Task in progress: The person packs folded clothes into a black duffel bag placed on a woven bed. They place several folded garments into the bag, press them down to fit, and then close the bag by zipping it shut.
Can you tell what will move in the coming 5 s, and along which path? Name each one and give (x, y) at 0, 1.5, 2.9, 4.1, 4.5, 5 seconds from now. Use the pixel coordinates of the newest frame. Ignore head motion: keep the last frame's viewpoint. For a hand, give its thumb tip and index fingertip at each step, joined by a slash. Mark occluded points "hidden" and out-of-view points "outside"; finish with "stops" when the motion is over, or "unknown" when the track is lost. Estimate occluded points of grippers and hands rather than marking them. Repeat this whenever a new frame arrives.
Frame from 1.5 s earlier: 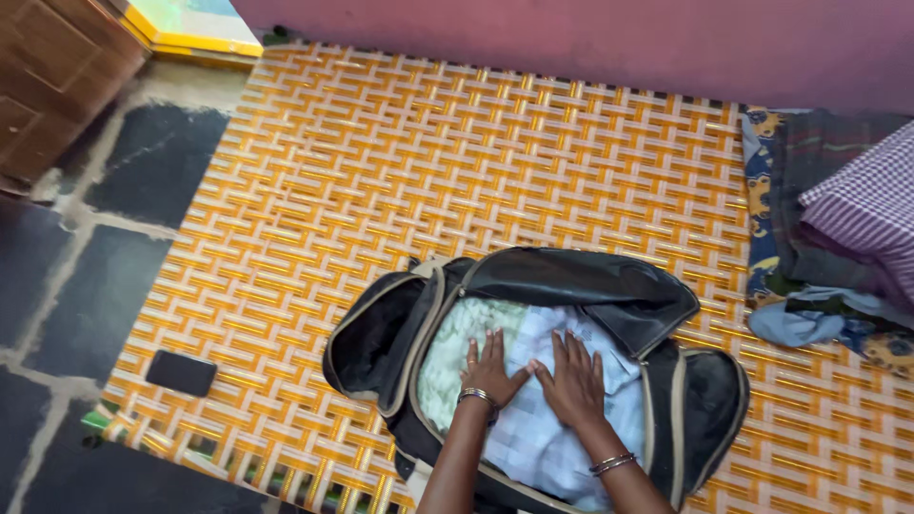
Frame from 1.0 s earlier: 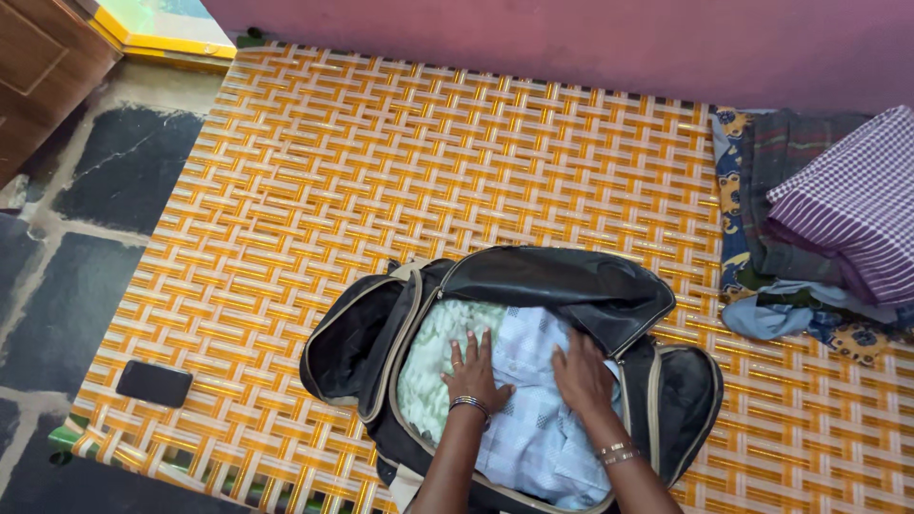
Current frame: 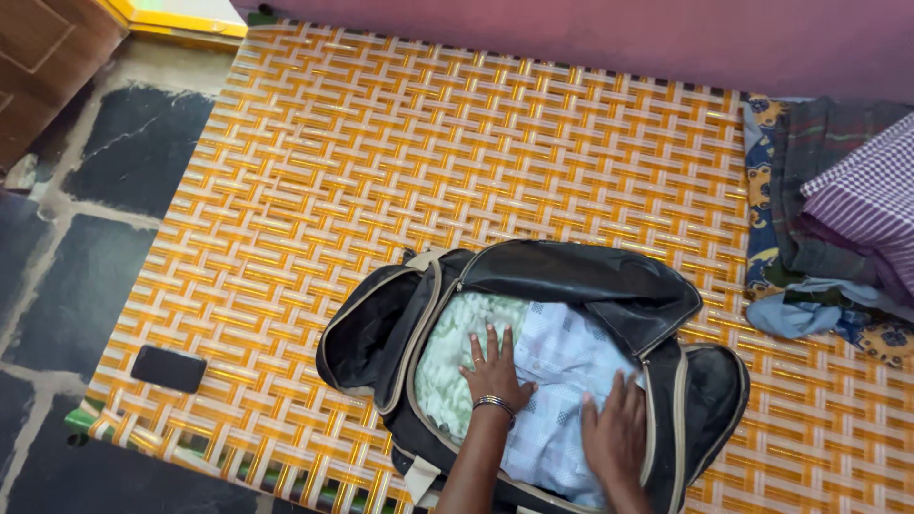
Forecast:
left hand: (534, 388)/(505, 324) (508, 420)/(501, 334) (505, 414)/(503, 340) (501, 400)/(506, 344) (491, 360)/(466, 293) (499, 380)/(514, 326)
right hand: (585, 394)/(624, 368) (563, 443)/(570, 412) (554, 442)/(605, 422) (525, 372)/(550, 343) (527, 373)/(555, 344) (513, 340)/(536, 316)

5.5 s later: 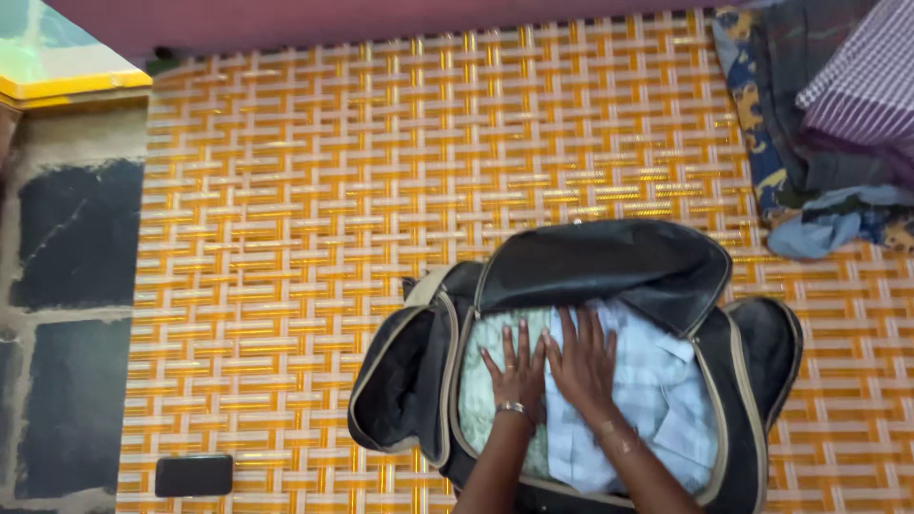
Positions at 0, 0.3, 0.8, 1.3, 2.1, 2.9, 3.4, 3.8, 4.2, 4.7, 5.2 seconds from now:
black duffel bag: (578, 371) (578, 371) (578, 371) (557, 364) (586, 429) (567, 429) (557, 409) (549, 411) (543, 434) (557, 424) (558, 423)
light blue checked shirt: (626, 400) (620, 387) (746, 500) stops
left hand: (537, 375)/(543, 323) (540, 393)/(536, 328) (540, 403)/(536, 327) (547, 359)/(522, 336) (416, 341)/(427, 322) (460, 427)/(431, 420) (462, 438)/(430, 420) (456, 440)/(431, 425) (490, 449)/(482, 415) (577, 447)/(575, 385) (596, 453)/(590, 376)
right hand: (547, 341)/(565, 309) (550, 377)/(569, 341) (558, 380)/(571, 339) (673, 278)/(689, 277) (683, 408)/(644, 402) (703, 411)/(688, 399) (683, 428)/(678, 395) (667, 430)/(672, 406) (676, 463)/(679, 443) (698, 392)/(697, 376) (684, 352)/(684, 355)

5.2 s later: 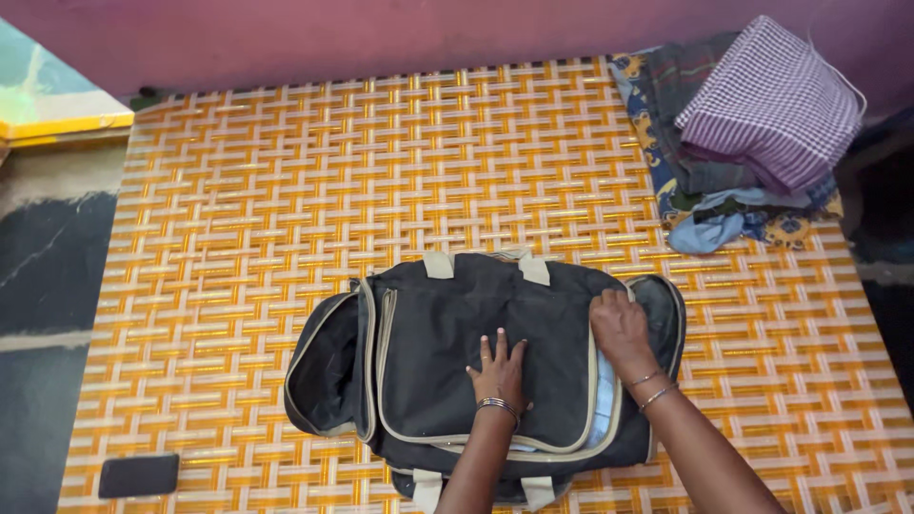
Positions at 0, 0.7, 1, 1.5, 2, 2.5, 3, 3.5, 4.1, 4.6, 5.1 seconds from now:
black duffel bag: (486, 371) (486, 369) (486, 366) (478, 361) (480, 362) (481, 357) (485, 356) (477, 353) (479, 353) (482, 354) (479, 361)
left hand: (529, 409)/(522, 340) (543, 335)/(532, 308) (581, 309)/(567, 285) (585, 316)/(580, 305) (576, 310)/(577, 308) (603, 318)/(586, 306) (616, 325)/(591, 304) (604, 316)/(601, 299) (598, 315)/(591, 304) (602, 312)/(597, 300) (603, 311)/(600, 298)
right hand: (600, 310)/(600, 312) (601, 307)/(600, 307) (598, 327)/(600, 329) (588, 344)/(584, 335) (605, 323)/(595, 334) (600, 323)/(591, 339) (600, 329)/(596, 341) (595, 330)/(590, 341) (595, 334)/(589, 346) (593, 359)/(590, 362) (591, 434)/(590, 446)

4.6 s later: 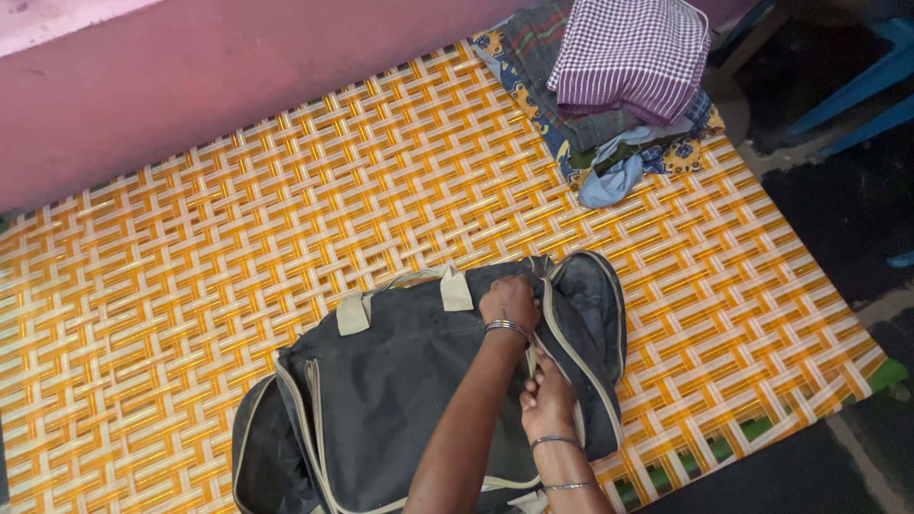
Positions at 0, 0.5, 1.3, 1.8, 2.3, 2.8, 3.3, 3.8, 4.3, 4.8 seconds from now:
black duffel bag: (428, 385) (429, 393) (424, 402) (425, 396) (423, 406) (436, 416) (427, 417) (442, 414) (426, 425) (429, 433)
left hand: (533, 301)/(525, 291) (534, 300)/(527, 288) (542, 451)/(535, 426) (554, 436)/(524, 438) (546, 439)/(528, 428) (562, 441)/(546, 438) (523, 482)/(522, 462) (496, 470)/(489, 469) (560, 460)/(556, 442) (554, 435)/(562, 435)
right hand: (539, 352)/(538, 355) (562, 426)/(564, 438) (550, 413)/(558, 431) (552, 427)/(556, 444) (557, 451)/(562, 472) (558, 463)/(552, 477) (549, 463)/(545, 461) (573, 459)/(569, 439) (569, 456)/(549, 443) (573, 453)/(552, 441)

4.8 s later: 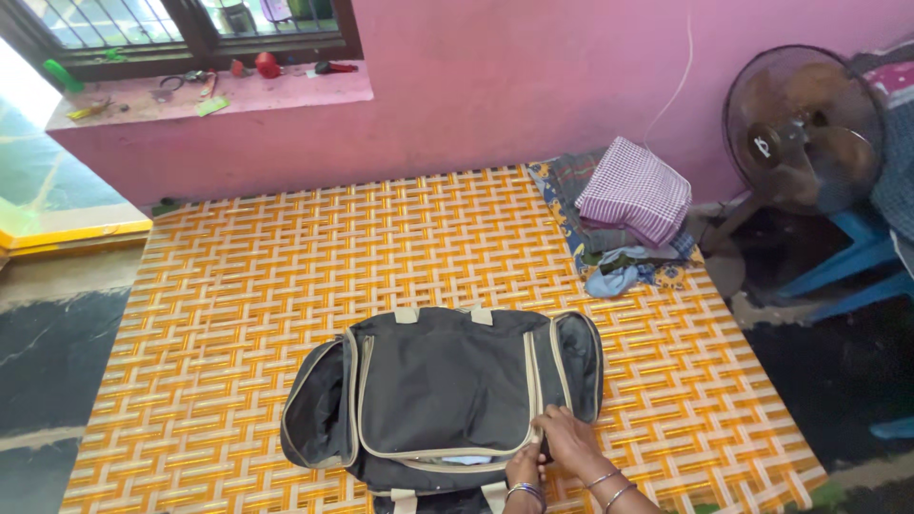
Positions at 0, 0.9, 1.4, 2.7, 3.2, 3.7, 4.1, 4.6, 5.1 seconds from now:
left hand: (537, 428)/(544, 434) (538, 434)/(539, 442) (513, 444)/(504, 448) (493, 464)/(486, 465) (441, 469)/(435, 473) (417, 466)/(412, 474) (426, 461)/(422, 456) (411, 452)/(415, 461) (418, 462)/(414, 459)
right hand: (549, 435)/(535, 425) (538, 425)/(537, 423) (550, 422)/(541, 413) (526, 449)/(526, 450) (532, 450)/(530, 451) (531, 448)/(528, 447) (490, 455)/(484, 452) (424, 474)/(425, 464) (426, 467)/(423, 461)

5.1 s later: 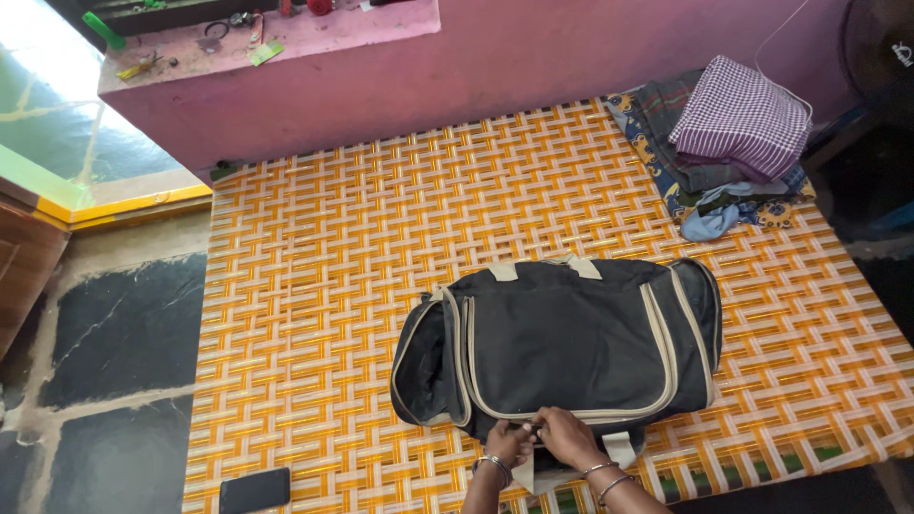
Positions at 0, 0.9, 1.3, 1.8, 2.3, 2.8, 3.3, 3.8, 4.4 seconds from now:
black duffel bag: (560, 357) (558, 352) (559, 348) (553, 342) (560, 341) (555, 337) (560, 339) (560, 340) (559, 350)
left hand: (528, 422)/(521, 420) (469, 373)/(469, 381) (467, 324)/(463, 329) (466, 296)/(467, 294) (521, 369)/(525, 324) (538, 376)/(527, 314) (561, 389)/(530, 316) (562, 380)/(531, 303) (533, 401)/(516, 363)
right hand: (543, 429)/(538, 422) (520, 412)/(517, 409) (522, 403)/(520, 399) (530, 393)/(528, 386) (553, 384)/(553, 351) (589, 348)/(610, 314) (584, 334)/(604, 306) (579, 325)/(600, 296) (601, 388)/(602, 384)

